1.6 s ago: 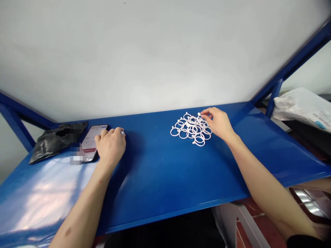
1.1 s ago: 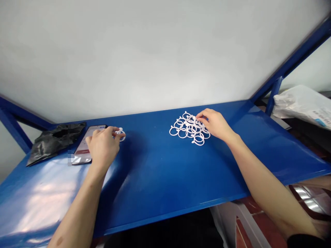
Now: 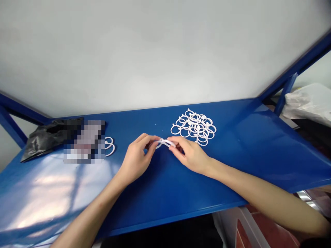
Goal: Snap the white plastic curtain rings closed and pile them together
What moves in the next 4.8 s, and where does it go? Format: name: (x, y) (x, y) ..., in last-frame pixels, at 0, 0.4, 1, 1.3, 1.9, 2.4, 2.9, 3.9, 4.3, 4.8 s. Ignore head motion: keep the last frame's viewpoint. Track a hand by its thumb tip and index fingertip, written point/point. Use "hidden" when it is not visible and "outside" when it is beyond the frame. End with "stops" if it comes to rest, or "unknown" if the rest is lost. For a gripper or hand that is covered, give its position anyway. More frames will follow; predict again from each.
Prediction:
white plastic curtain ring: (169, 143) (171, 141) (168, 150) (168, 152) (195, 119) hidden hidden hidden hidden hidden
white plastic curtain ring: (159, 143) (137, 141) (133, 135) (133, 135) (134, 136) (138, 137) (142, 136) (168, 154) (191, 126) hidden
left hand: (158, 142)/(161, 140) (144, 136)/(144, 137) (163, 144)/(165, 145) (164, 149)/(167, 150) (139, 136)/(136, 129) (139, 139)/(138, 138) (145, 138)/(144, 140) (164, 151)/(169, 151) (132, 131)/(132, 128) (107, 140)/(112, 135)
right hand: (170, 149)/(166, 140) (176, 140)/(168, 134) (171, 148)/(163, 144) (172, 153)/(162, 148) (193, 117)/(191, 114) (187, 127)/(186, 129) (184, 129)/(183, 130) (173, 154)/(165, 152) (191, 126)/(187, 126) (192, 130)/(187, 130)

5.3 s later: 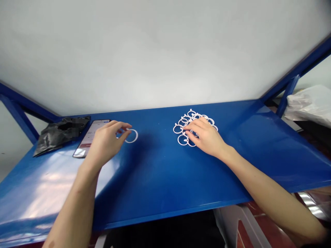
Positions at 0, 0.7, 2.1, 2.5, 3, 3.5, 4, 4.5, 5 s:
white plastic curtain ring: (131, 136) (171, 149) (182, 138) hidden hidden hidden hidden hidden hidden
white plastic curtain ring: (115, 145) (115, 145) (115, 145) (116, 143) (151, 141) (174, 146) (170, 150) (179, 138) hidden
left hand: (130, 130)/(132, 129) (168, 146)/(169, 145) (161, 140)/(162, 135) (115, 139)/(116, 135) (147, 136)/(148, 136) (169, 146)/(167, 145) (168, 149)/(171, 155) (167, 144)/(167, 142) (160, 141)/(159, 135)
right hand: (187, 132)/(183, 131) (175, 149)/(172, 149) (183, 134)/(180, 134) (186, 127)/(185, 128) (179, 139)/(177, 136) (175, 148)/(171, 145) (174, 154)/(170, 156) (180, 139)/(173, 138) (191, 123)/(189, 120)

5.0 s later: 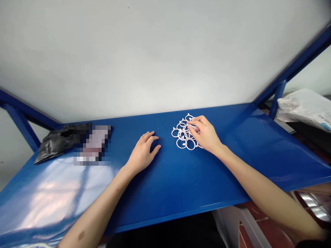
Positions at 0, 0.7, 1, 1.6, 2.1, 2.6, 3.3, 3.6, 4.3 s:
white plastic curtain ring: (181, 143) (181, 143) (177, 146) (177, 147) (177, 147) (175, 147) (175, 147) (175, 147) (169, 150)
left hand: (159, 145)/(158, 139) (159, 146)/(159, 139) (159, 146)/(158, 139) (159, 146)/(159, 139) (159, 146)/(159, 139) (159, 146)/(159, 139) (158, 146)/(158, 139) (158, 146)/(158, 139) (167, 154)/(165, 153)
right hand: (188, 127)/(186, 124) (182, 136)/(185, 120) (179, 139)/(183, 121) (178, 142)/(182, 120) (178, 140)/(184, 120) (182, 135)/(189, 116) (177, 140)/(183, 122) (188, 125)/(189, 119) (172, 157)/(173, 148)

